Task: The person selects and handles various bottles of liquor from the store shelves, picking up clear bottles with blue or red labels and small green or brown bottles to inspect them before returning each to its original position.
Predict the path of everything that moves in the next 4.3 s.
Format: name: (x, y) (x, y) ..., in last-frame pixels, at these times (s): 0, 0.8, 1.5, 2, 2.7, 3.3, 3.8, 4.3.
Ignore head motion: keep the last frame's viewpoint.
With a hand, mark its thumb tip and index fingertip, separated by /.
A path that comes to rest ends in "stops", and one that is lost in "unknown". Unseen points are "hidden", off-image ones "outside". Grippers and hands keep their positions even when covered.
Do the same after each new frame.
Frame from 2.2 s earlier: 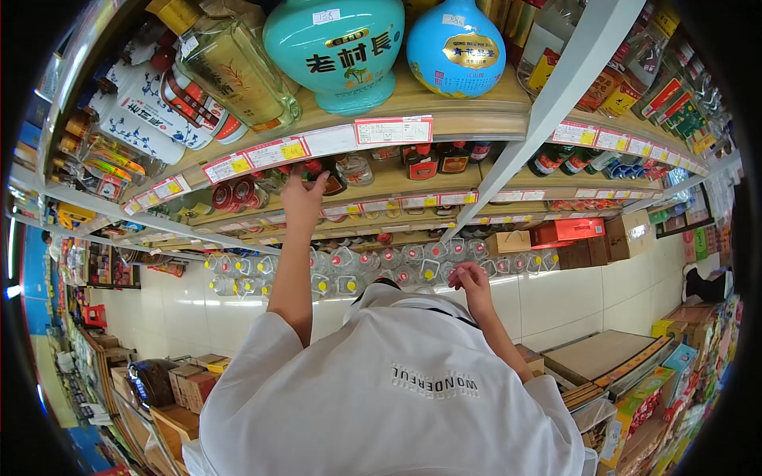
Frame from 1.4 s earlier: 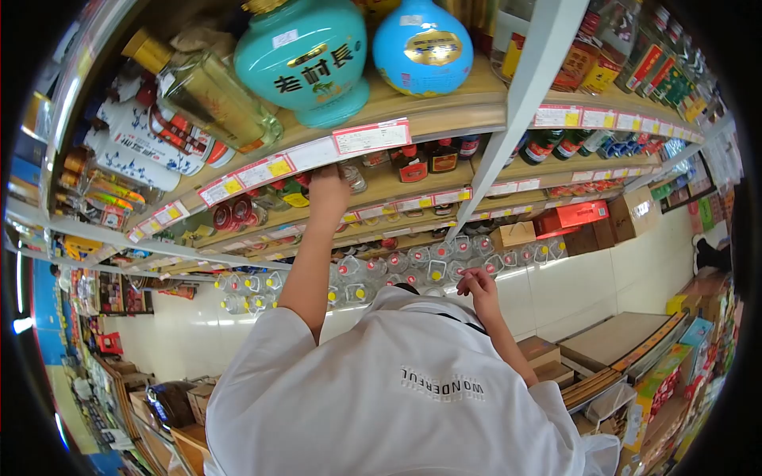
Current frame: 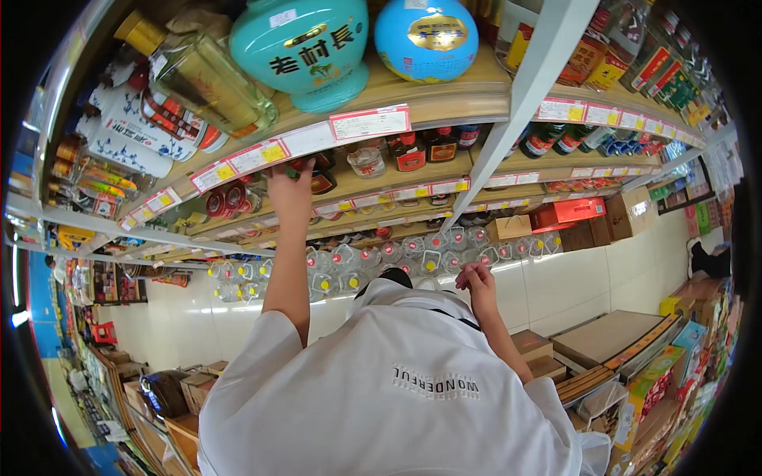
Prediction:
left hand: (309, 162)/(283, 154) (317, 157)/(300, 153) (371, 159)/(350, 147) (364, 160)/(350, 148) (386, 248)/(382, 228) (347, 329)/(342, 328) (537, 273)/(535, 267) (461, 271)/(456, 270)
right hand: (468, 269)/(463, 269) (465, 264)/(459, 267) (466, 272)/(462, 275) (473, 286)/(469, 287) (444, 320)/(439, 319) (506, 321)/(502, 320) (579, 314)/(575, 313) (608, 304)/(604, 302)

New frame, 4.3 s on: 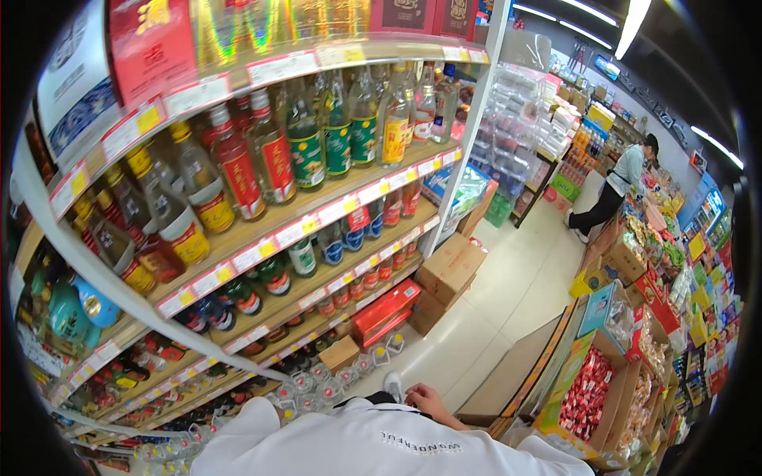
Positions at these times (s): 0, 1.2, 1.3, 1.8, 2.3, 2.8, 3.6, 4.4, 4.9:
clear liquor bottle with blue label and blue cap: (330, 244) (330, 244) (330, 244) (330, 244) (330, 244) (328, 236) (349, 281) (407, 305) (409, 305)
left hand: (283, 415)/(280, 415) (377, 409)/(378, 409) (402, 412)/(404, 412) (379, 394)/(377, 396) (350, 238)/(325, 234) (346, 229)/(313, 226) (374, 257)/(347, 255) (414, 309)/(420, 288) (395, 313)/(416, 285)
right hand: (410, 392)/(406, 393) (456, 189)/(464, 175) (452, 178)/(457, 166) (448, 165)/(449, 163) stops

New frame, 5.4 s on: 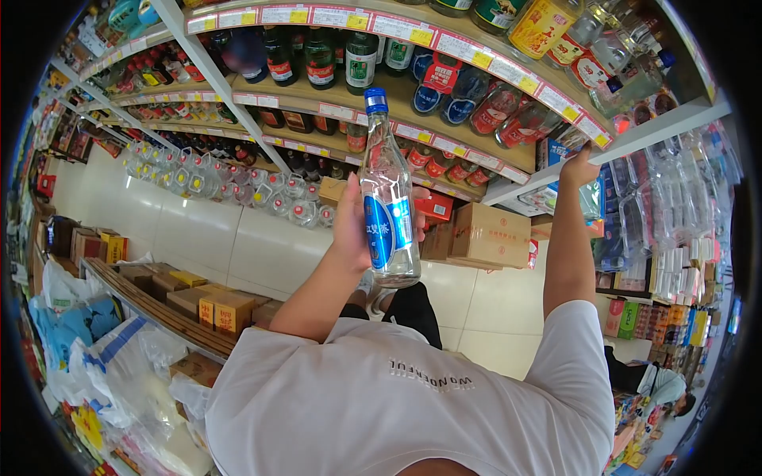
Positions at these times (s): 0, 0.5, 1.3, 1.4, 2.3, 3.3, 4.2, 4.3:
clear liquor bottle with blue label and blue cap: (388, 196) (388, 199) (403, 207) (420, 207) (534, 163) (553, 152) (552, 141) (552, 142)
left hand: (350, 173)/(414, 182) (344, 176)/(415, 189) (398, 197)/(424, 198) (427, 200)/(440, 193) (554, 169)/(548, 149) (573, 163)/(561, 135) (564, 159)/(554, 127) (565, 159)/(554, 126)

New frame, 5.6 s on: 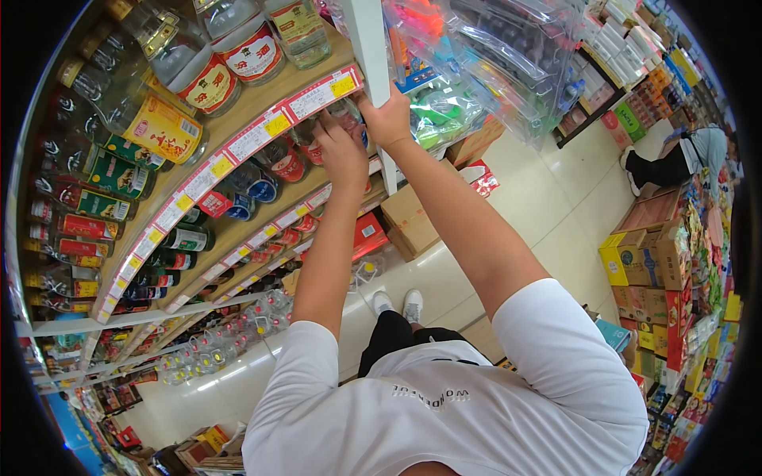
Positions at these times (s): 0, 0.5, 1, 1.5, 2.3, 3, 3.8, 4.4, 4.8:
clear liquor bottle with red label and red cap: (308, 143) (308, 143) (308, 143) (308, 143) (315, 140) (334, 177) (259, 321) (215, 411) (224, 437)
left hand: (360, 128)/(322, 109) (355, 145)/(320, 125) (298, 217)/(276, 213) (316, 171)/(282, 158) (327, 132)/(286, 122) (351, 185)/(329, 161) (277, 326)/(247, 328) (239, 418)/(229, 433) (239, 435)/(214, 448)

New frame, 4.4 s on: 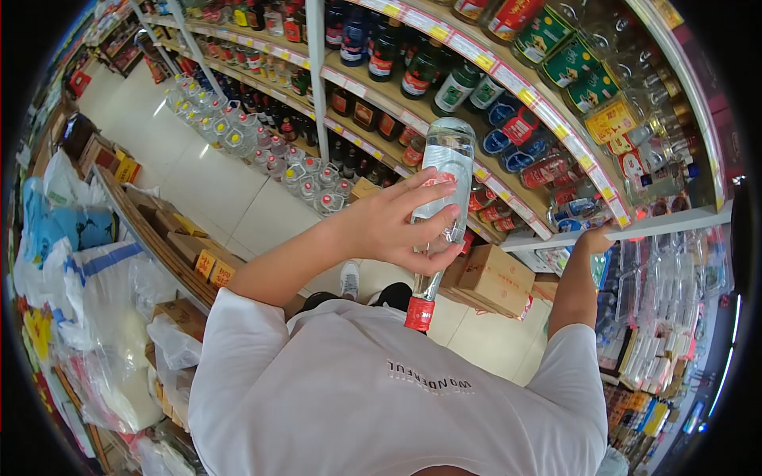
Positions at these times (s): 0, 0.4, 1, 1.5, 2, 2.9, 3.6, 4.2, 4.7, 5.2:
clear liquor bottle with red label and red cap: (441, 208) (400, 229) (371, 195) (382, 190) (386, 195) (408, 188) (407, 197) (408, 212) (415, 211) (443, 136)
left hand: (442, 242)/(455, 245) (407, 248)/(408, 228) (332, 168)/(350, 160) (351, 161)/(368, 165) (364, 168)/(356, 160) (397, 156)/(391, 154) (411, 171)/(403, 163) (426, 201)/(423, 177) (432, 203)/(430, 179) (460, 154)/(450, 120)

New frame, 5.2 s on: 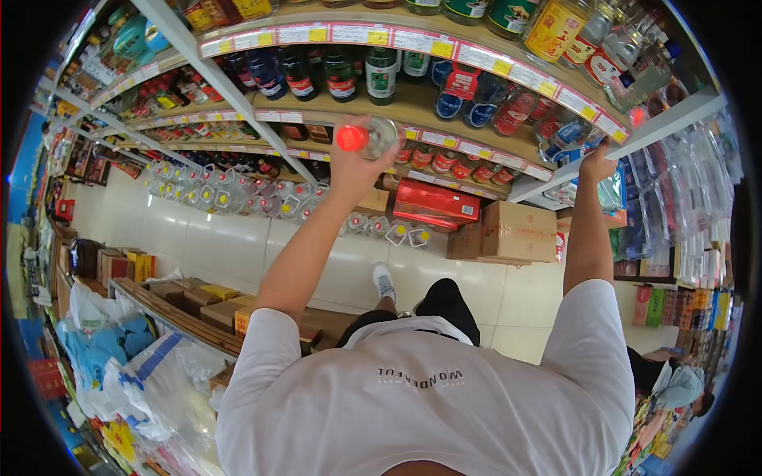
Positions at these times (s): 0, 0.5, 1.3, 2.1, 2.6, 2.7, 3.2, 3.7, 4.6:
clear liquor bottle with blue label and blue cap: (566, 140) (566, 140) (566, 140) (566, 140) (566, 140) (566, 140) (573, 140) (574, 142) (500, 184)
clear liquor bottle with red label and red cap: (371, 138) (408, 95) (429, 86) (421, 84) stops
left hand: (396, 150)/(369, 121) (429, 104)/(407, 80) (437, 79)/(427, 56) (419, 73)/(416, 52) (507, 155)/(501, 129) (541, 162)/(532, 127) (577, 157)/(561, 122) (577, 156)/(563, 127) (503, 199)/(505, 174)

